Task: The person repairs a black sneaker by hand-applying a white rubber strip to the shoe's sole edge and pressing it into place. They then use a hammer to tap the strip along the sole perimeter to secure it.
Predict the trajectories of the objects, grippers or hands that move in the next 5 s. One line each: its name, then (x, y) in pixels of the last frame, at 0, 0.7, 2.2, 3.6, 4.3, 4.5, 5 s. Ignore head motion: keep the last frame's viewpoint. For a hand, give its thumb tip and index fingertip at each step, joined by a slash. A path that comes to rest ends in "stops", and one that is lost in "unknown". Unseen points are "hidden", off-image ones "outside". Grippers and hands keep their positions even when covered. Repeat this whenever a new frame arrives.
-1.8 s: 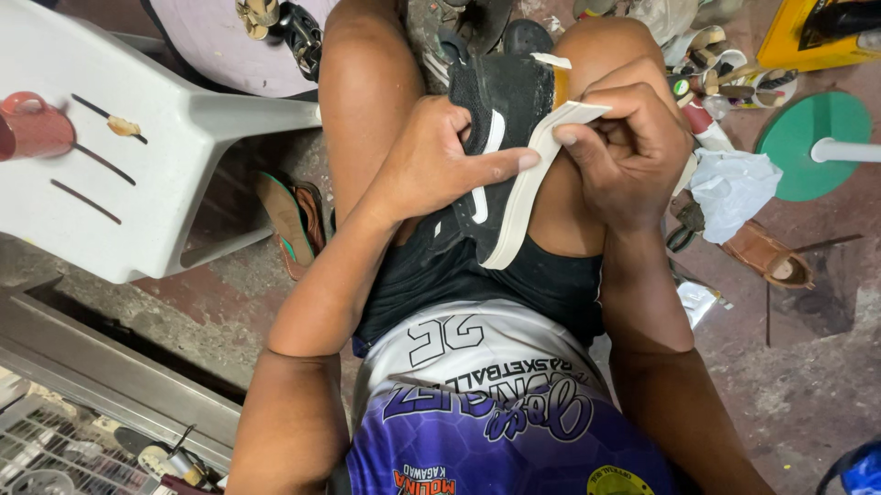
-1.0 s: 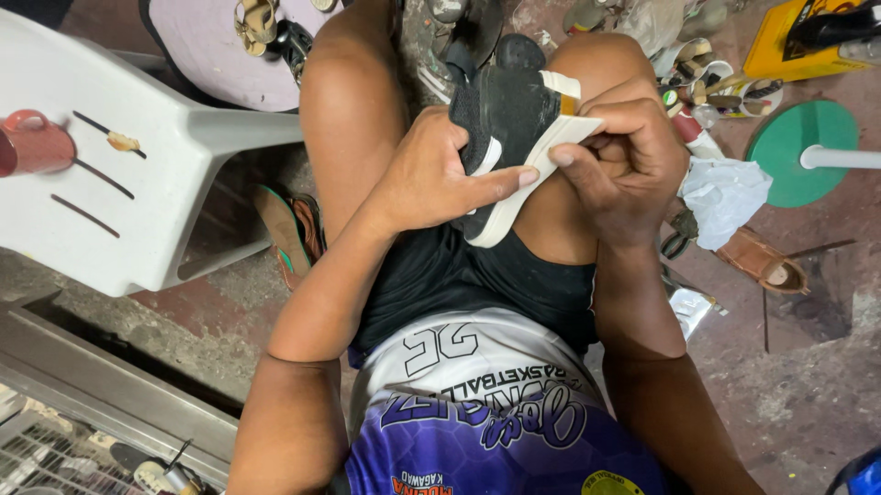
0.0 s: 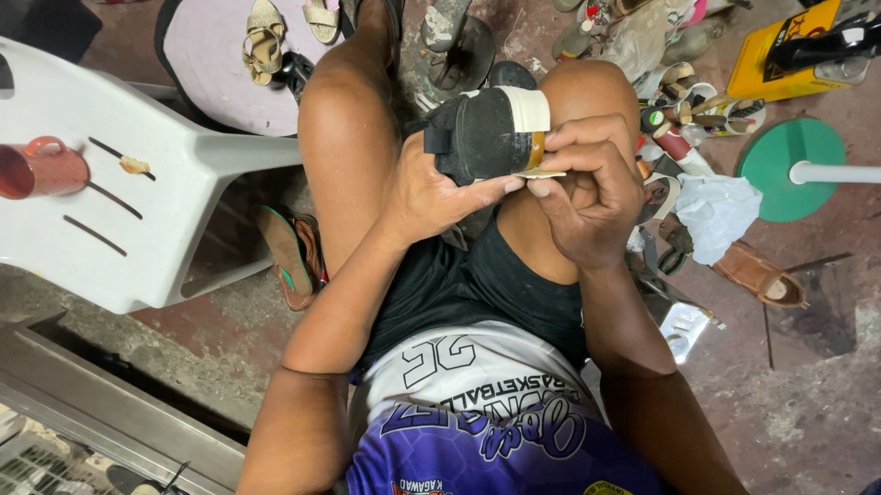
black sneaker: (487, 135) (487, 140) (493, 149) (464, 157) (445, 188) (437, 170) (431, 167)
white rubber strip: (537, 175) (543, 188) (549, 181) (509, 217) (459, 222) (475, 207) (475, 212)
left hand: (515, 188)/(507, 141) (513, 201)/(511, 165) (527, 205)/(520, 159) (484, 236)/(475, 193) (432, 219)/(447, 140) (453, 226)/(440, 159) (463, 226)/(447, 180)
right hand: (530, 177)/(549, 164) (524, 188)/(558, 177) (548, 183)/(571, 175) (499, 225)/(535, 206) (481, 242)/(480, 164) (490, 233)/(502, 174) (472, 202)/(492, 194)

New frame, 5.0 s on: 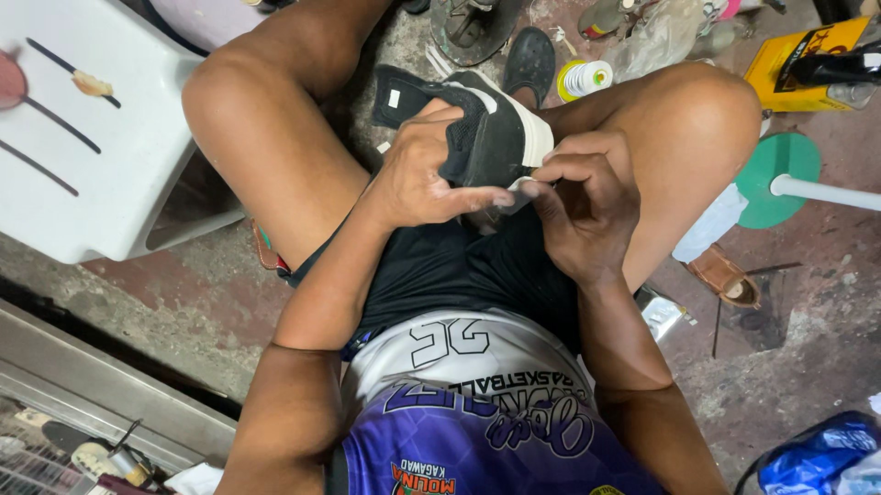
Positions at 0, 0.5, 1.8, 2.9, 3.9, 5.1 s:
black sneaker: (479, 132) (495, 124) (485, 114) (474, 171) (575, 123) (581, 119)
white rubber strip: (520, 190) (535, 180) (517, 139) (428, 147) (602, 188) (618, 194)
left hand: (504, 203)/(495, 150) (519, 206)/(513, 153) (489, 159)/(490, 108) (390, 95)/(462, 76) (576, 199)/(580, 128) (588, 222)/(577, 153)
right hand: (519, 178)/(545, 173) (540, 176)/(557, 167) (564, 160)/(595, 110) (492, 207)/(513, 137) (630, 193)/(641, 160) (616, 196)/(639, 189)

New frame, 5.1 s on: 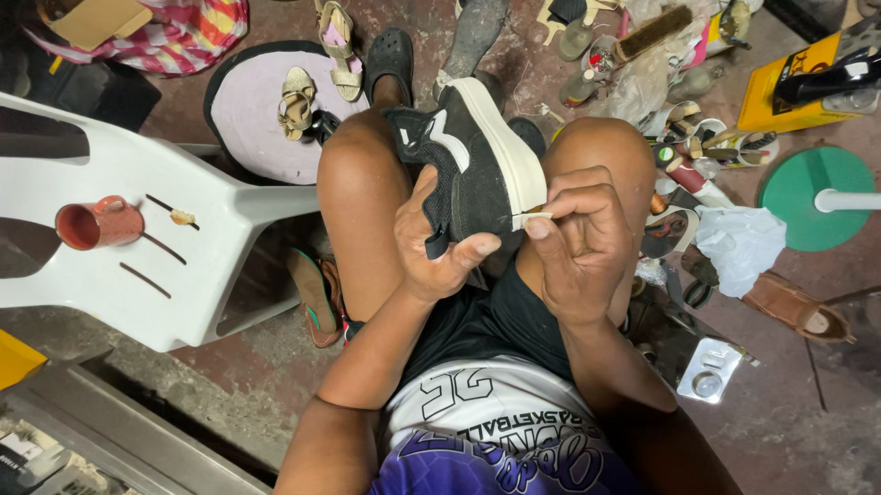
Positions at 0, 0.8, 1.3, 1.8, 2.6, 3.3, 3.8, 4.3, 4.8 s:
black sneaker: (475, 165) (465, 169) (461, 165) (455, 163) (456, 157) (458, 194) (461, 233) (455, 227) (434, 204)
white rubber strip: (531, 217) (540, 238) (524, 234) (521, 230) (516, 231) (434, 210) (419, 221) stops
left hand: (496, 242)/(489, 191) (511, 279)/(497, 228) (505, 249)/(484, 200) (502, 238)/(490, 196) (503, 240)/(486, 198) (401, 167)/(437, 146) (392, 133)/(441, 150) (403, 138)/(444, 151) (409, 164)/(438, 163)
right hand: (529, 219)/(549, 210) (547, 240)/(563, 229) (525, 241)/(545, 223) (527, 230)/(540, 221) (525, 231)/(535, 226) (531, 209)/(557, 164) (477, 226)/(477, 185) (475, 236)/(481, 194) (457, 242)/(466, 185)

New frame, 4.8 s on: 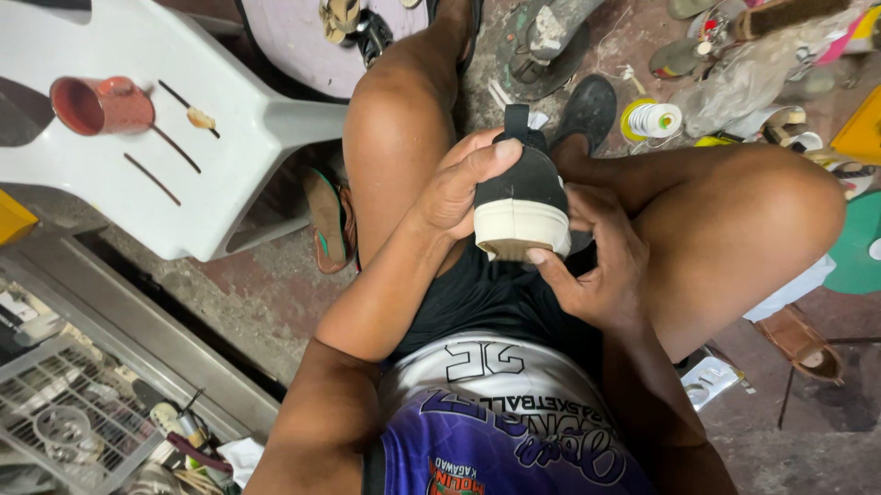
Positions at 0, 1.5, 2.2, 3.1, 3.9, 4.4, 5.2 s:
black sneaker: (520, 199) (533, 187) (516, 162) (577, 148) (570, 139) (557, 138) (495, 118)
white rubber strip: (498, 223) (509, 200) (541, 181) (615, 145) (613, 142) (599, 134) (533, 108)
left hand: (508, 148)/(537, 152) (498, 118)/(535, 101) (491, 128)/(514, 100) (547, 159)/(573, 142) (558, 181)/(558, 157) (533, 192)/(552, 163) (474, 147)/(472, 125)
right hand: (531, 247)/(564, 189) (561, 224)/(539, 188) (565, 189)/(544, 161) (593, 176)/(578, 141) outside (531, 493)/(491, 459) (689, 328)/(709, 304)

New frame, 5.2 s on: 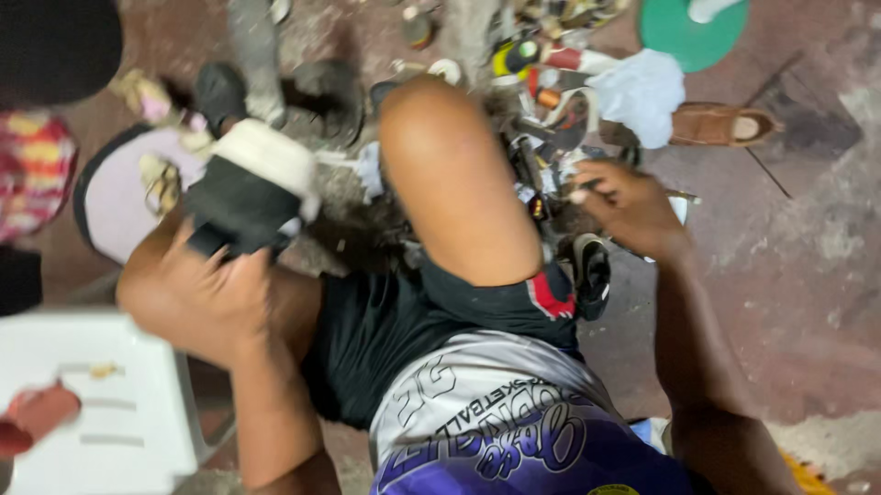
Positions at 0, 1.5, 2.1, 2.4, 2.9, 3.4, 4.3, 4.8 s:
black sneaker: (253, 190) (186, 199) (170, 202) (165, 209) (171, 229) (266, 178) (302, 182) (356, 207)
white rubber strip: (275, 158) (186, 193) (174, 206) (170, 212) (91, 291) (292, 161) (331, 172) (379, 195)
cobbler's hammer with wooden handle: hidden hidden hidden hidden (350, 136) (357, 156) (405, 143) (452, 131)
left hand: (258, 222)/(239, 209) (124, 215)/(126, 181) (158, 213)/(115, 193) (138, 231)/(139, 204) (221, 227)/(217, 197) (255, 203)/(237, 170) (232, 180)/(251, 151) (287, 192)/(313, 165)
right hand: (581, 198)/(582, 166) (504, 188)/(503, 190) (496, 199)/(498, 218) (487, 161)/(476, 177) (464, 139)/(459, 151) (479, 154)/(475, 162) (512, 144)/(505, 136) (560, 66)/(579, 57)

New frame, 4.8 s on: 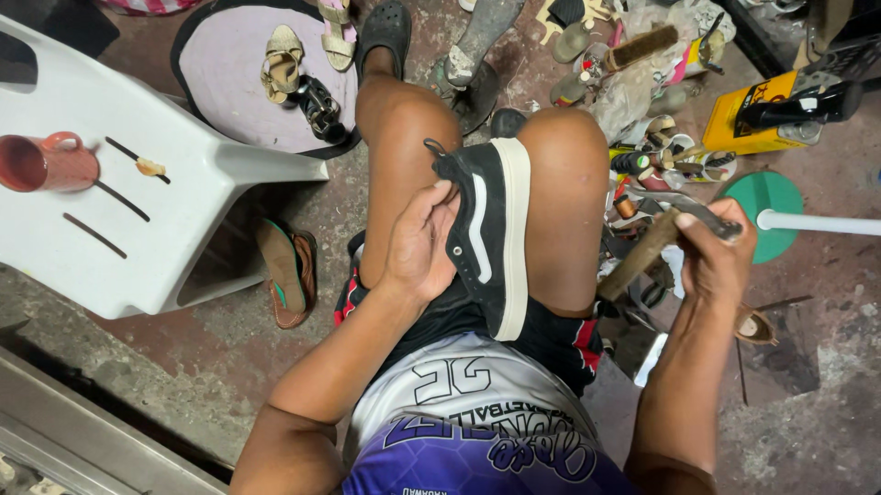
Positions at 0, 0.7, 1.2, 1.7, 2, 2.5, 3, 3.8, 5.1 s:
black sneaker: (489, 231) (485, 232) (486, 215) (483, 201) (480, 162) (489, 155) stops
white rubber strip: (516, 234) (511, 232) (511, 215) (508, 202) (510, 164) (522, 161) stops
cobbler's hammer with wooden handle: (668, 234) (626, 188) (559, 190) (560, 232) (631, 199) (596, 144) (568, 183) (594, 216) (611, 224)
left hand: (440, 183)/(476, 176) (484, 190)/(493, 159) (477, 177)/(490, 152) (474, 173)/(488, 148) (453, 132)/(470, 106) (489, 137)/(497, 133) (481, 131)/(490, 133) (494, 166)/(484, 193) (484, 142)/(475, 182)
right hand: (689, 219)/(707, 221) (615, 208)/(611, 202) (539, 223)/(545, 212) (533, 270)/(536, 270) (592, 236)/(572, 257) (565, 148)/(557, 142) (543, 194)/(550, 188) (560, 244)/(553, 242) (588, 236)/(578, 237)

